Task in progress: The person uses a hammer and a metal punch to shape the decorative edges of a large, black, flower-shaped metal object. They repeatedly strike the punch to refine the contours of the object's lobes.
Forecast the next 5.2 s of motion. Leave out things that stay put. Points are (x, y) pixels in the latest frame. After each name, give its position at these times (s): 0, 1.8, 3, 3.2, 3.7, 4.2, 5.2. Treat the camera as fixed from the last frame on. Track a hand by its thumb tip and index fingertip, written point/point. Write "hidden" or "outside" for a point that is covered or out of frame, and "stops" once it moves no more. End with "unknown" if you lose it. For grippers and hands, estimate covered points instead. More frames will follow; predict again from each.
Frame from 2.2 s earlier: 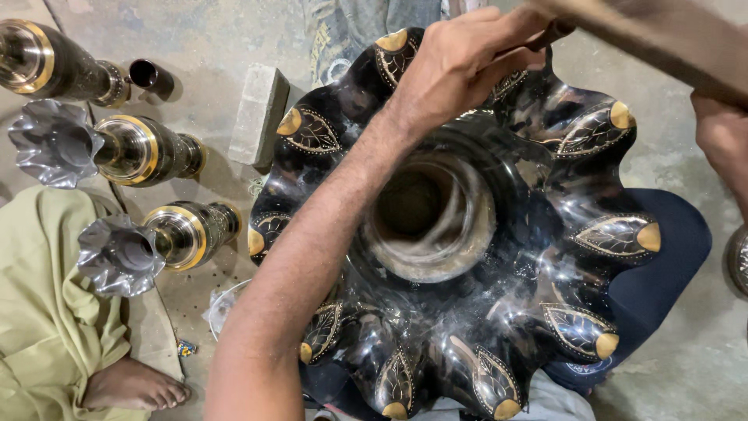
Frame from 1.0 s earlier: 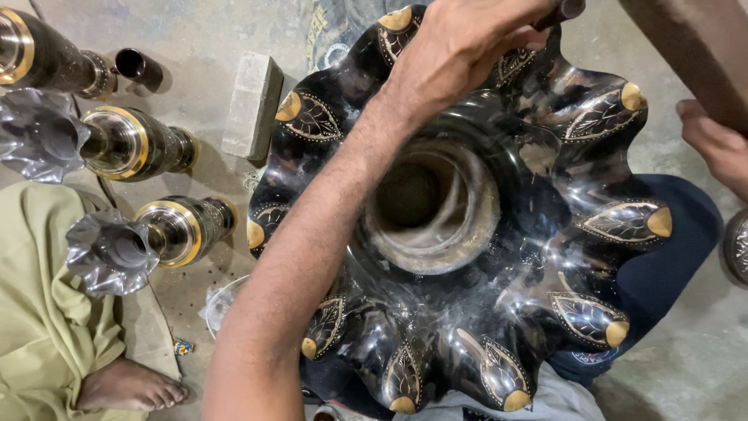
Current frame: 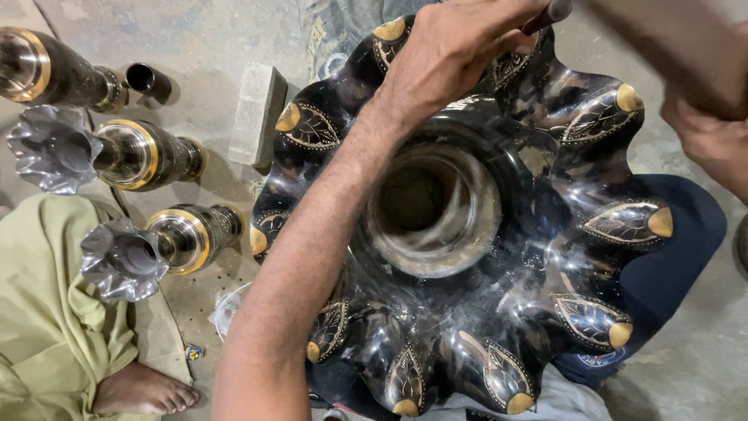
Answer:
wooden mallet stick: (678, 53) (690, 74) (684, 69) (642, 62) (708, 55) (734, 99) (659, 10)
metal punch: (547, 16) hidden (556, 29) (554, 29) (549, 31) (495, 20) outside
right hand: (658, 102)/(663, 93) (682, 138)/(686, 134) (686, 110)/(686, 115) (690, 111)/(690, 117) (696, 121)/(695, 129) (700, 156)/(697, 167) (621, 103)/(632, 87)

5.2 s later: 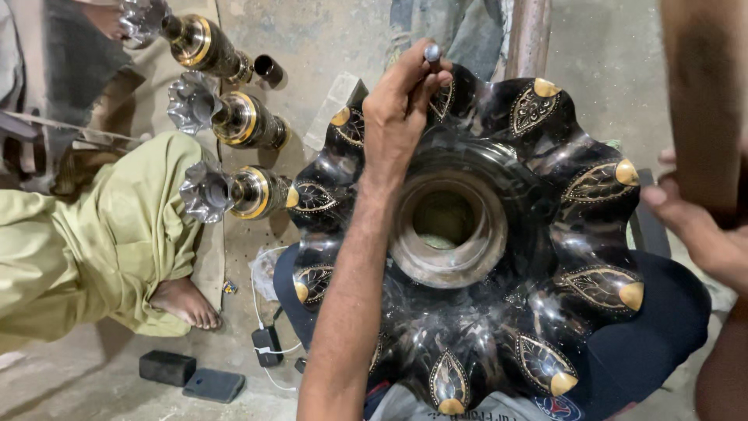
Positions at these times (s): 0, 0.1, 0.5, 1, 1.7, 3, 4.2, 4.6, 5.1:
wooden mallet stick: (705, 111) (679, 95) (528, 56) (544, 28) (483, 48) (479, 53) (602, 50) (498, 38) (503, 54)
left hand: (434, 74)/(430, 39) (432, 73)/(429, 39) (436, 74)/(434, 50) (442, 70)/(429, 40) (442, 70)/(435, 54) (442, 74)/(436, 62) (442, 61)/(425, 33) (440, 69)/(421, 40) (434, 74)/(416, 62)
right hand: (651, 190)/(670, 179) (641, 166)/(663, 152) (596, 110)/(603, 61) (551, 78)/(557, 27) (562, 83)/(568, 55) (564, 87)/(561, 63) (603, 96)/(620, 63) (590, 67)/(588, 34) (601, 73)/(607, 45)

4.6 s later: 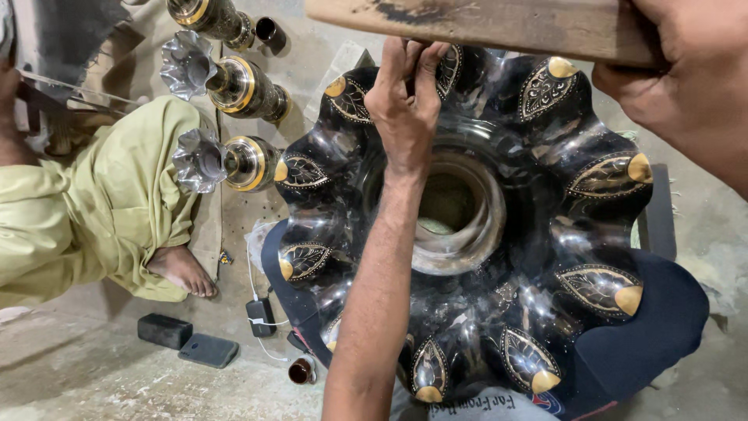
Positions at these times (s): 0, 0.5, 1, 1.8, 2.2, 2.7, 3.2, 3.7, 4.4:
wooden mallet stick: (491, 23) (496, 41) (527, 27) (513, 46) (512, 37) (521, 47) (531, 41) (539, 38) (487, 62)
metal punch: (421, 33) (429, 37) (436, 42) hidden hidden hidden hidden hidden hidden
left hand: (434, 53)/(413, 20) (430, 58)/(410, 44) (450, 52)/(430, 21) (440, 60)/(431, 44) (443, 58)/(437, 39) (442, 57)/(430, 38) (437, 62)/(433, 57) (455, 57)/(444, 32) (446, 72)/(438, 47)
right hand: (589, 61)/(589, 23) (602, 68)/(609, 37) (616, 81)/(626, 44) (621, 86)/(631, 42) (620, 77)/(635, 46) (625, 78)/(630, 44) (648, 71)/(642, 37) (614, 82)/(632, 39) (623, 92)/(641, 63)

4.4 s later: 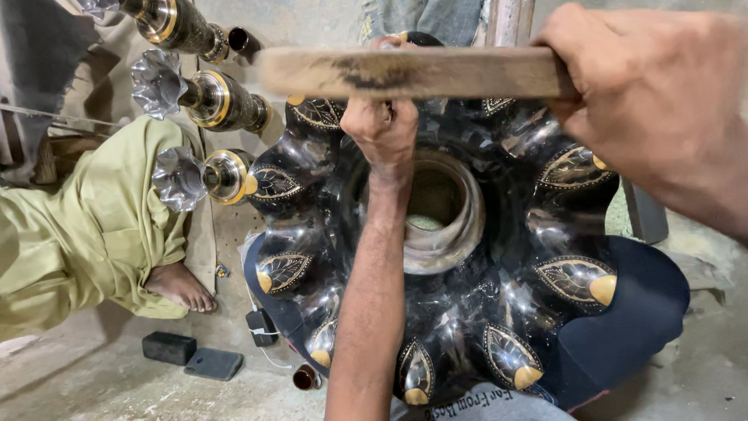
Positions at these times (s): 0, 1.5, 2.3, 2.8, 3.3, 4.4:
wooden mallet stick: (421, 72) (450, 59) (444, 43) (490, 45) (404, 70) (435, 71)
left hand: (397, 79)/(385, 55) (386, 85)/(387, 79) (387, 67)/(372, 47) (390, 75)/(371, 53) (389, 81)/(379, 70) (391, 84)/(384, 76)
right hand: (556, 89)/(564, 61) (561, 63)/(557, 41) (546, 65)/(539, 28) (500, 76)/(503, 40) (509, 103)/(512, 68) (540, 81)/(531, 51)

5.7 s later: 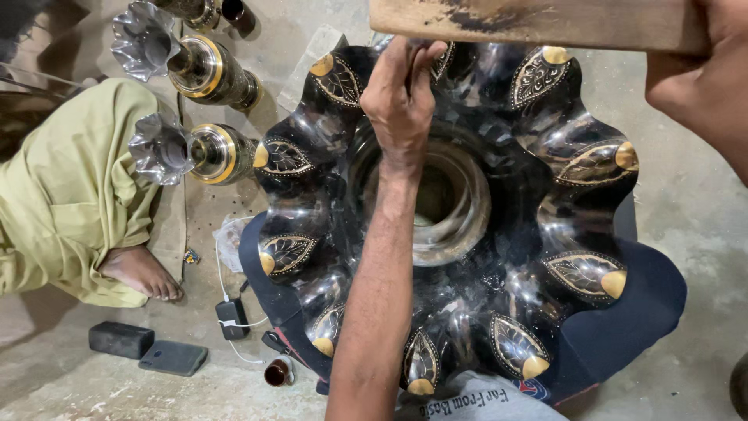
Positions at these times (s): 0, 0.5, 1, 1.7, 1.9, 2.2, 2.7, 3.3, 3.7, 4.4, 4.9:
wooden mallet stick: (543, 20) (512, 36) (671, 63) (702, 110) (647, 87) (607, 63) (573, 66) (537, 63) (564, 67) (554, 69) (599, 88)
metal punch: hidden hidden hidden (455, 25) (452, 14) (452, 5) (461, 25) (465, 18) (459, 23) (461, 26) (453, 9)
left hand: (433, 48)/(417, 24) (425, 49)/(420, 32) outside (441, 45)/(453, 0) (441, 36)/outside (443, 30)/outside (445, 34)/outside (447, 35)/outside (441, 37)/(452, 1) (439, 35)/(458, 2) (440, 38)/outside
right hand: (633, 60)/(628, 20) (627, 71)/(620, 30) (605, 118)/(643, 85) (625, 201)/(655, 190) (598, 177)/(633, 174) (571, 149)/(600, 132) (557, 143)/(590, 122) (520, 126)/(547, 108) (521, 116)/(554, 108) (525, 143)/(548, 134) (564, 169)/(594, 149)

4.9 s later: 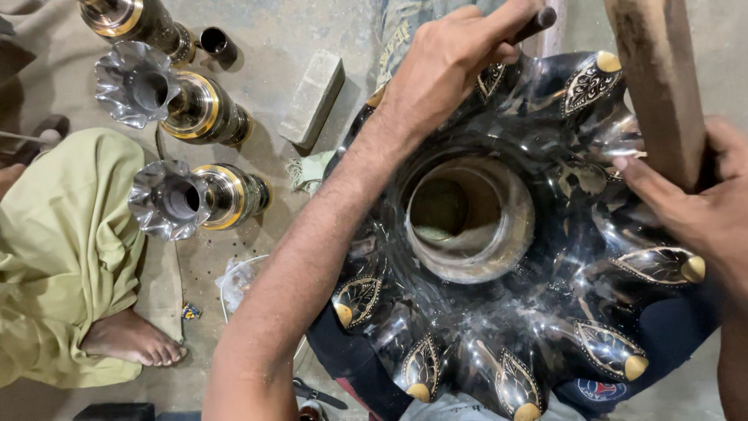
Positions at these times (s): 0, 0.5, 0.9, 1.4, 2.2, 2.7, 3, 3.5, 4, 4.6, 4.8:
wooden mallet stick: (658, 88) (667, 98) (645, 92) (627, 94) (617, 90) (607, 90) (637, 92) (610, 91) (641, 116) (608, 107) (598, 105)
metal punch: (535, 23) (533, 30) (536, 34) (533, 39) (529, 46) (525, 44) (523, 43) (531, 53) (538, 63) hidden hidden
left hand: (513, 52)/(534, 4) (511, 54)/(530, 10) (516, 59)/(538, 10) (501, 58)/(529, 17) (508, 63)/(530, 24) (503, 65)/(525, 27) (511, 67)/(530, 29) (517, 64)/(536, 26) (512, 69)/(543, 32) (502, 67)/(545, 28) (504, 69)/(545, 35)
right hand: (630, 165)/(655, 144) (647, 172)/(669, 150) (640, 158)/(654, 126) (634, 155)/(654, 124) (640, 158)/(650, 140) (642, 155)/(657, 146) (636, 168)/(648, 146) (633, 154)/(660, 141) (608, 164)/(653, 133) (608, 148)/(635, 131) (607, 146)/(626, 137)

